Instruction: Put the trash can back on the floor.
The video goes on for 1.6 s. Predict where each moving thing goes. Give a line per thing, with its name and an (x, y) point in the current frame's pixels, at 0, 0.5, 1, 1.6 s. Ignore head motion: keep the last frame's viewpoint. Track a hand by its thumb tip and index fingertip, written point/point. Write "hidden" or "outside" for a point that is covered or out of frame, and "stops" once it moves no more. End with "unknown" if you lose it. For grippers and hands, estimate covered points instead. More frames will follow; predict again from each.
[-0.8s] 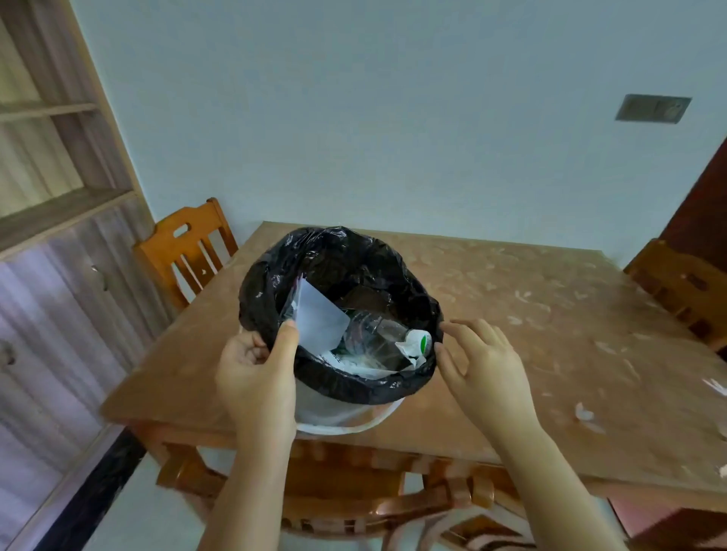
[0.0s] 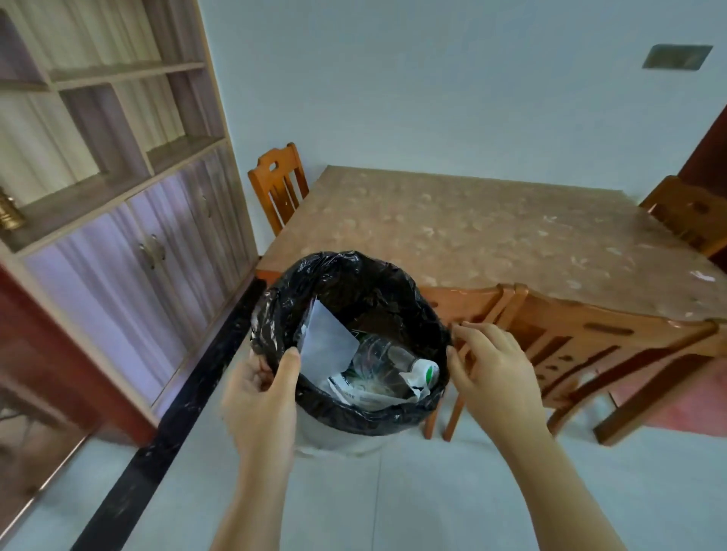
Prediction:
trash can with black liner: (350, 350) outside outside outside
left hand: (291, 348)/(287, 369) (294, 549)/outside outside outside
right hand: (452, 350)/(454, 330) (421, 550)/(423, 527) outside outside

